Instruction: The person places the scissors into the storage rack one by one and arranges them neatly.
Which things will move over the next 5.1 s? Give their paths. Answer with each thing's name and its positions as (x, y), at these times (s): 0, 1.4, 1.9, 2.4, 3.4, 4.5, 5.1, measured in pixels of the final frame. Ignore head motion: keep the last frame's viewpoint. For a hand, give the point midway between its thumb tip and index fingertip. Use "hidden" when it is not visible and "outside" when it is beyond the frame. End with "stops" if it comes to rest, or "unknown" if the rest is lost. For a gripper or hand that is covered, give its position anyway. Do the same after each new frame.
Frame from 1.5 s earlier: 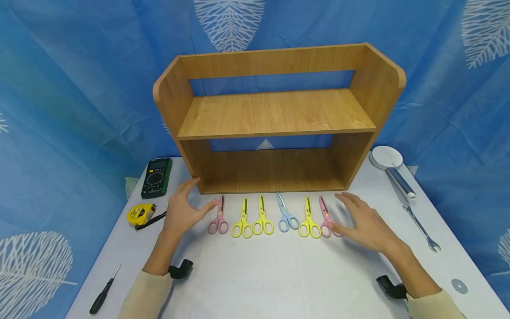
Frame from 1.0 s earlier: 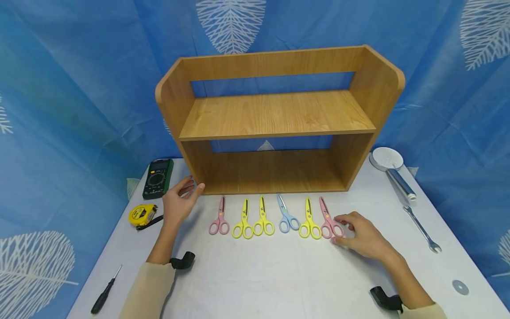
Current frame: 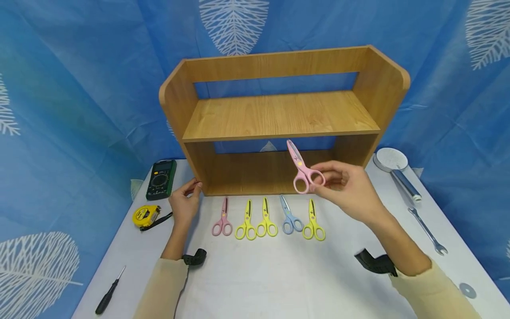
pink scissors: (304, 170) (210, 120) stops
yellow scissors: (313, 222) (313, 222) (313, 222) (313, 222) (318, 218) (236, 116) (233, 117)
right hand: (313, 179) (223, 122) (302, 167) (321, 216) (325, 223) (240, 117) (247, 120)

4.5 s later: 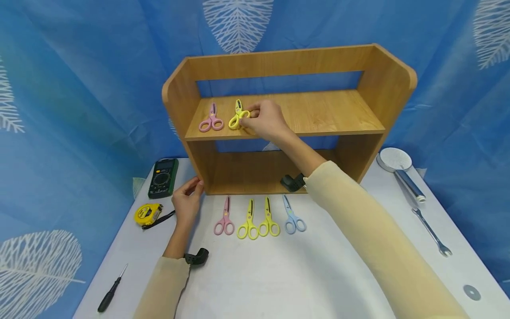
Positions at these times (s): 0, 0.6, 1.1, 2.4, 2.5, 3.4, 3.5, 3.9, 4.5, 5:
light blue scissors: (292, 217) (292, 217) (292, 217) (294, 216) (296, 216) (283, 121) (278, 115) (265, 115) stops
right hand: (243, 116) (250, 119) (297, 163) (303, 225) (305, 223) (292, 128) (286, 121) (272, 115) (273, 118) (295, 167)

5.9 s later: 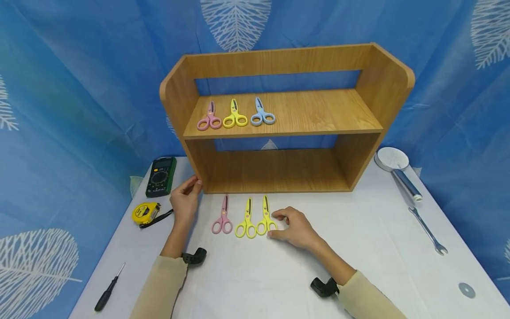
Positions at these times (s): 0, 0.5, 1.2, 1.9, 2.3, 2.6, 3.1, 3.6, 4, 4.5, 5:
yellow scissors: (266, 218) (269, 218) (286, 190) (296, 111) (289, 113) stops
yellow scissors: (247, 221) (247, 221) (247, 221) (247, 221) (247, 221) (247, 221) (247, 221) (247, 221) (247, 221) (250, 219) (261, 210)
right hand: (271, 226) (274, 227) (296, 198) (304, 115) (296, 117) (303, 116) (291, 183) (257, 224) (251, 231) (254, 229) (269, 218)

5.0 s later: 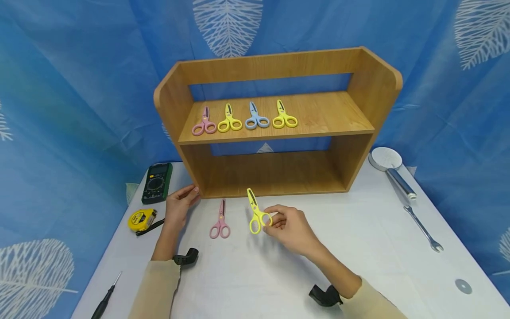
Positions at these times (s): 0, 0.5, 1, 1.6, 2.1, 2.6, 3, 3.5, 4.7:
yellow scissors: (257, 213) (312, 124) (309, 112) stops
pink scissors: (221, 221) (221, 221) (221, 221) (221, 221) (221, 221) (221, 221) (221, 221) (221, 222) (325, 117)
right hand: (265, 221) (320, 133) (319, 109) (320, 112) (269, 184) (230, 223) (224, 232) (225, 234) (338, 123)

